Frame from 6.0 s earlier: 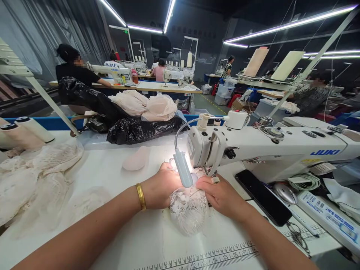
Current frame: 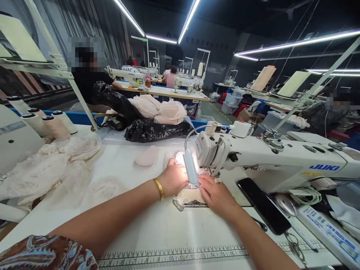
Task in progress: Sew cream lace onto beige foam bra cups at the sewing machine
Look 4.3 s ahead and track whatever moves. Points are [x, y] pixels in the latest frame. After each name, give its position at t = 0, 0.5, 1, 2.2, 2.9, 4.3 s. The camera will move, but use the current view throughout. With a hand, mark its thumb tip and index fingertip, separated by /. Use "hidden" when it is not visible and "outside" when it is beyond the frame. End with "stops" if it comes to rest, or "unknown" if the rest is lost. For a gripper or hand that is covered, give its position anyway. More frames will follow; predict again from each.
cream lace bra cup piece: [181, 167] [166, 161] [156, 166] stops
cream lace bra cup piece: [105, 191] [105, 191] [105, 191] [149, 245] [162, 253] [167, 228]
left hand: [185, 178]/[185, 184] [171, 160]/[169, 163] [149, 140]/[148, 134] [154, 219]/[149, 222] [161, 230]/[158, 218] [155, 202]/[150, 207]
right hand: [203, 186]/[194, 183] [201, 187]/[193, 183] [200, 187]/[192, 183] [160, 246]/[165, 210] [177, 221]/[176, 222] [193, 197]/[194, 187]

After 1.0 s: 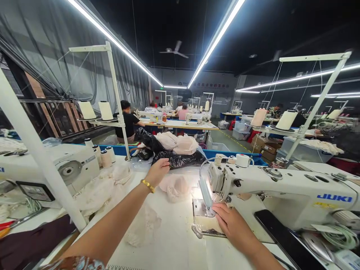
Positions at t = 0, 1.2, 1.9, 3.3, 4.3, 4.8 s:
cream lace bra cup piece: [143, 227] [178, 258] [189, 266] [191, 248] [193, 211] [204, 219]
left hand: [174, 167]/[173, 162] [182, 231]/[177, 235] [189, 236]/[184, 232] [181, 219]/[177, 224] [185, 213]/[184, 222] [195, 219]/[194, 226]
right hand: [218, 214]/[210, 210] [187, 257]/[189, 228] [199, 238]/[199, 242] [212, 218]/[212, 212] [204, 225]/[193, 220] [211, 222]/[214, 231]

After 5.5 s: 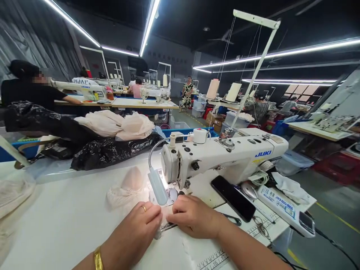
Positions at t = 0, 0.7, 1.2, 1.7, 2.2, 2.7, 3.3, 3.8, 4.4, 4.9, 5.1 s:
cream lace bra cup piece: [165, 218] [167, 219] [166, 217] [166, 216] [167, 214] [165, 210] [138, 258] outside outside [158, 267] outside
left hand: [151, 221]/[160, 227] [156, 223]/[158, 231] [160, 220]/[166, 222] [163, 211]/[170, 209] [163, 203]/[165, 208] [162, 199]/[160, 206] outside [136, 260]/[150, 256] [147, 255]/[158, 247] [160, 258]/[175, 254] outside
right hand: [178, 217]/[173, 223] [181, 220]/[173, 228] [179, 218]/[169, 220] [179, 212]/[170, 214] [179, 207]/[172, 208] [179, 206]/[173, 209] [156, 261]/[161, 225] outside/[181, 238] outside/[179, 236] outside/[180, 229] [181, 242]/[167, 241]

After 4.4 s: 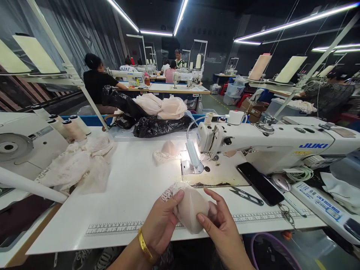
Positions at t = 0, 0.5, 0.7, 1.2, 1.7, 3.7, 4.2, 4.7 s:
cream lace bra cup piece: [188, 205] [189, 197] [198, 208] [196, 199] [197, 196] [196, 178] [199, 174] [194, 171]
left hand: [183, 188]/[188, 188] [193, 189]/[201, 193] [189, 223]/[191, 231] [193, 193]/[187, 195] [191, 188]/[187, 189] [185, 170]/[191, 175] unknown
right hand: [201, 211]/[203, 189] [199, 217]/[204, 186] [204, 192]/[196, 185] [206, 173]/[198, 176] [208, 173]/[197, 172] [209, 176]/[202, 177] [210, 168]/[204, 167] [203, 180]/[196, 171]

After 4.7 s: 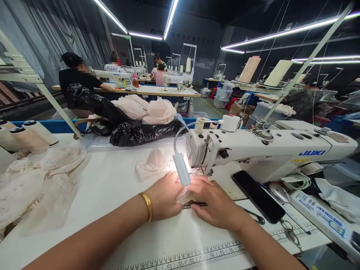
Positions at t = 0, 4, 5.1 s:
cream lace bra cup piece: [150, 170] hidden [160, 181]
right hand: [196, 200]/[187, 189] [199, 189]/[192, 191] [198, 190]/[189, 191]

